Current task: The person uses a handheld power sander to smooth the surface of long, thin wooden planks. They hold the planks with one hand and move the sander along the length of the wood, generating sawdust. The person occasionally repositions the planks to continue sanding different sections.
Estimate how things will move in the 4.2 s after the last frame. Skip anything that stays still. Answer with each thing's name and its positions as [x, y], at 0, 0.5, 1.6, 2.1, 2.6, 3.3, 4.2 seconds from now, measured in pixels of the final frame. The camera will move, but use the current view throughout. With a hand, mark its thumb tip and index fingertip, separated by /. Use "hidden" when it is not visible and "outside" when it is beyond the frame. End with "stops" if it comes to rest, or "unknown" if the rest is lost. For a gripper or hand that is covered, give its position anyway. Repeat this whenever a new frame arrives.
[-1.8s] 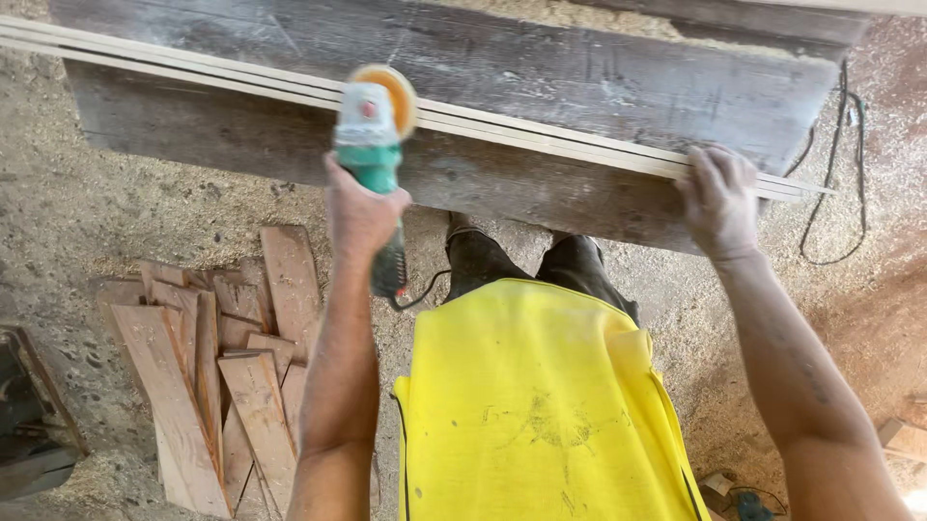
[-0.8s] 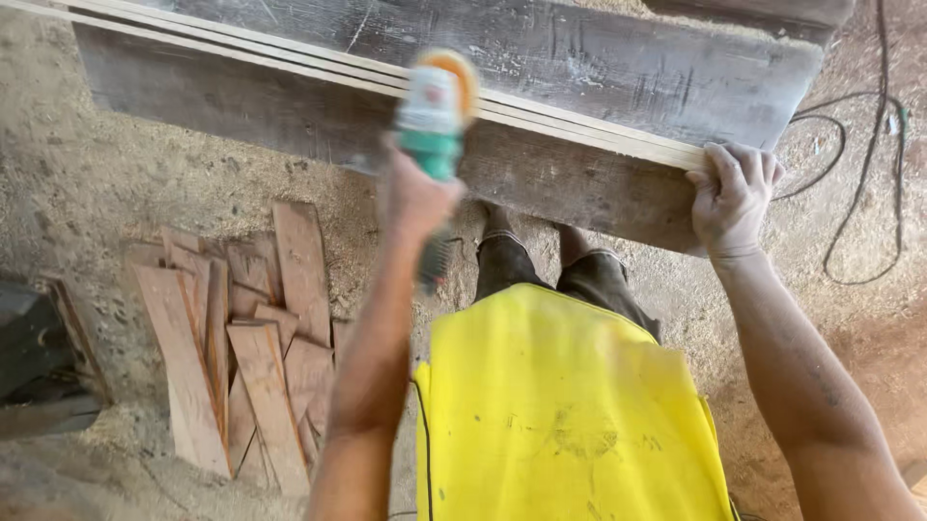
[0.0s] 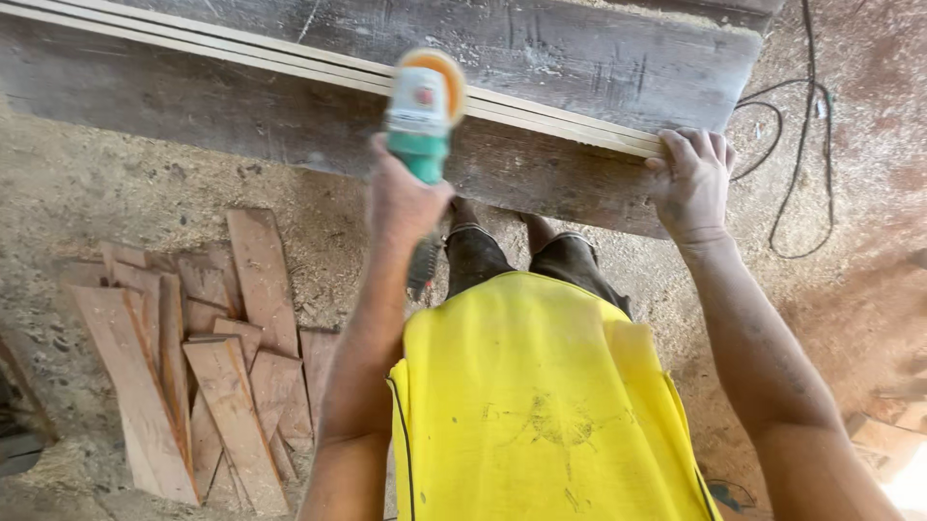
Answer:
green angle grinder sander: [420, 140] [566, 184] [646, 215] [618, 208] [579, 188] [530, 206] [184, 265]
bundle of thin pale wooden strips: [362, 75] [371, 95] [380, 77] [378, 75] [357, 74] [408, 108] [232, 98]
left hand: [441, 194]/[398, 145] [546, 226]/[516, 175] [564, 232]/[532, 175] [593, 247]/[571, 189] [547, 231]/[521, 182] [525, 252]/[491, 197] [212, 263]/[195, 256]
right hand: [651, 158]/[662, 138] [425, 135]/[406, 75] [472, 123]/[450, 84] [452, 122]/[419, 69] [435, 123]/[427, 71] [642, 204]/[646, 194] [397, 168]/[405, 145]

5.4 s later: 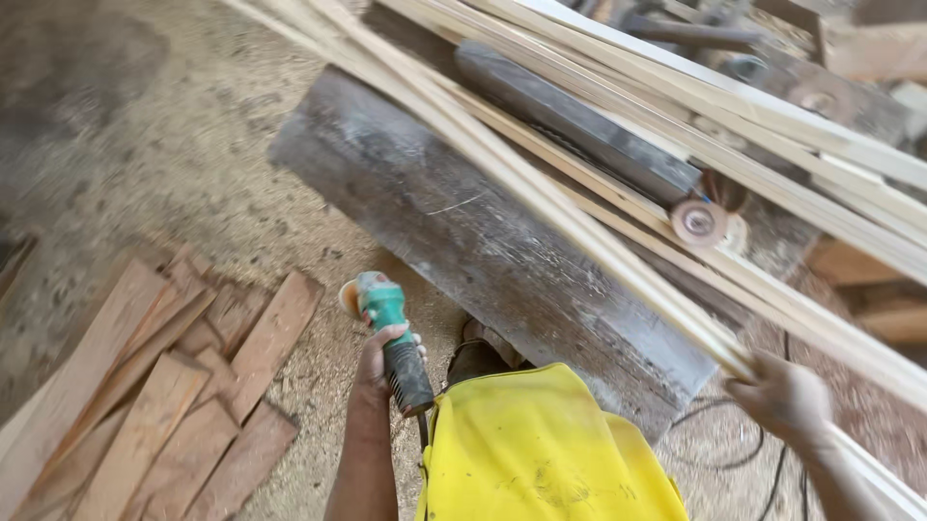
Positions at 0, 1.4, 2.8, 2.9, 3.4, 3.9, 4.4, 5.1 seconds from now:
green angle grinder sander: [388, 321] [540, 297] [595, 338] stops
bundle of thin pale wooden strips: [558, 210] outside stops
bundle of thin pale wooden strips: [637, 217] [669, 253] [581, 267] [590, 271] [582, 301] [582, 295] [603, 294] [600, 291]
left hand: [403, 325]/[407, 321] [521, 333]/[509, 302] [554, 248]/[573, 224] [554, 253]/[571, 225] [518, 253]/[512, 239] [528, 234]/[518, 224] [534, 269]/[534, 254] [579, 283]/[594, 253]
right hand: [729, 373]/[742, 369] [838, 386]/[855, 365] [736, 384]/[752, 362] [722, 375]/[754, 357] [719, 376]/[753, 353] [819, 413]/[807, 400] [818, 414]/[801, 407] [890, 444]/[874, 441]

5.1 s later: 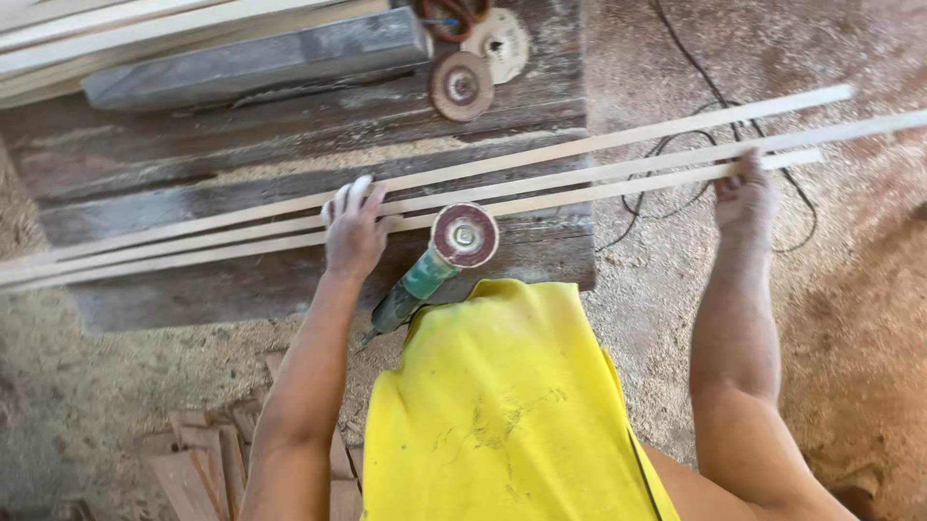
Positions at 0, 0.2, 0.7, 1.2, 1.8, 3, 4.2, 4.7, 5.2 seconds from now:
green angle grinder sander: [433, 268] [433, 268] [433, 268] [433, 268] [433, 268] [435, 265] [133, 333] [229, 312] [397, 270]
bundle of thin pale wooden strips: [435, 200] [429, 200] [425, 198] [438, 205] [427, 211] [363, 218] [258, 220] stops
left hand: [394, 220]/[382, 185] [398, 201]/[397, 176] [434, 199]/[430, 176] [384, 236]/[382, 191] [353, 254]/[339, 205] [453, 293]/[413, 248] [136, 380]/[216, 305] [294, 304]/[215, 316] [418, 300]/[389, 284]
right hand: [756, 150]/[746, 153] [785, 147]/[777, 148] [818, 154]/[854, 141] [812, 158]/[867, 170] [758, 140]/[805, 136] [687, 182]/[693, 166] [300, 418]/[294, 397] [331, 388]/[344, 347] [290, 260]/[263, 222]

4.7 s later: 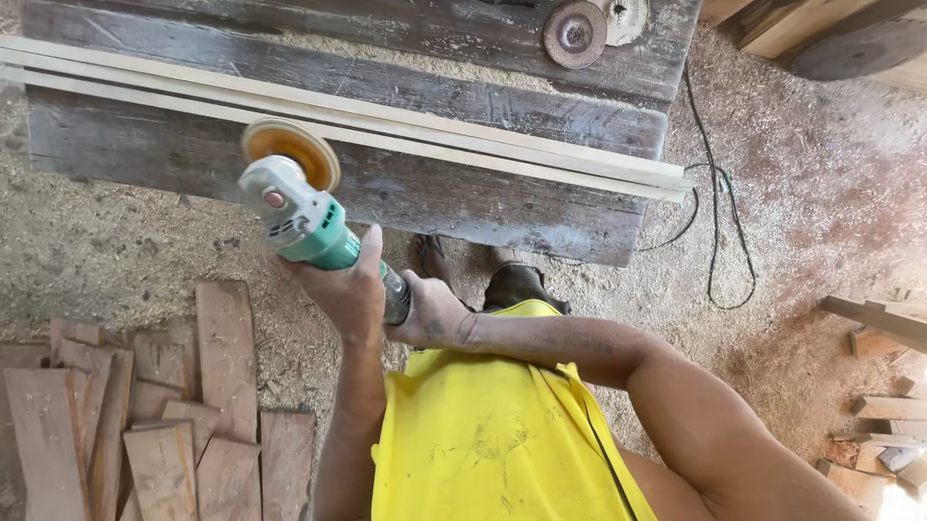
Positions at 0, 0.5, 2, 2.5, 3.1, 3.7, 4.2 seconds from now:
green angle grinder sander: [316, 224] [512, 206] [642, 180] [628, 189] [566, 207] [557, 174] [595, 187]
bundle of thin pale wooden strips: [340, 119] [340, 119] [387, 147] [410, 152] [416, 150] [407, 153] [405, 156]
left hand: [369, 231]/[264, 231] [484, 251]/[451, 230] [578, 265]/[552, 205] [567, 271]/[533, 221] [528, 291]/[488, 247] [527, 258]/[493, 218] [577, 278]/[554, 231]
right hand: [383, 334]/[398, 291] [339, 182]/[314, 131] [343, 181]/[303, 145] [342, 177]/[312, 142] [347, 176]/[310, 144] [356, 182]/[324, 145] [350, 179]/[310, 150]

